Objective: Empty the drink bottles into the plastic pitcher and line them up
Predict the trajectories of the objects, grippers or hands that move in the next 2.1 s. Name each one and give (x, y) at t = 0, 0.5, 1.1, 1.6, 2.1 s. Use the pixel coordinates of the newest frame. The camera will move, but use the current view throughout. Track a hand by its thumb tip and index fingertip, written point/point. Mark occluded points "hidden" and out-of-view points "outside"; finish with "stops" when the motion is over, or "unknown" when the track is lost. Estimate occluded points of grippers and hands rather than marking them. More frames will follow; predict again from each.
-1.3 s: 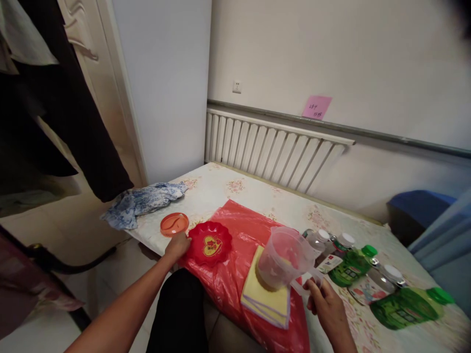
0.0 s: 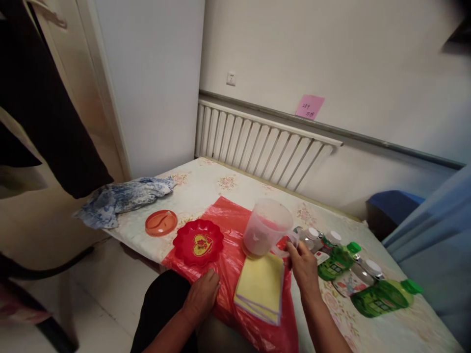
translucent plastic pitcher: (266, 228) (245, 225) stops
right hand: (288, 242)/(286, 249) (264, 235)/(262, 242) (259, 236)/(259, 243) (261, 239)/(260, 240) (272, 285)/(268, 281)

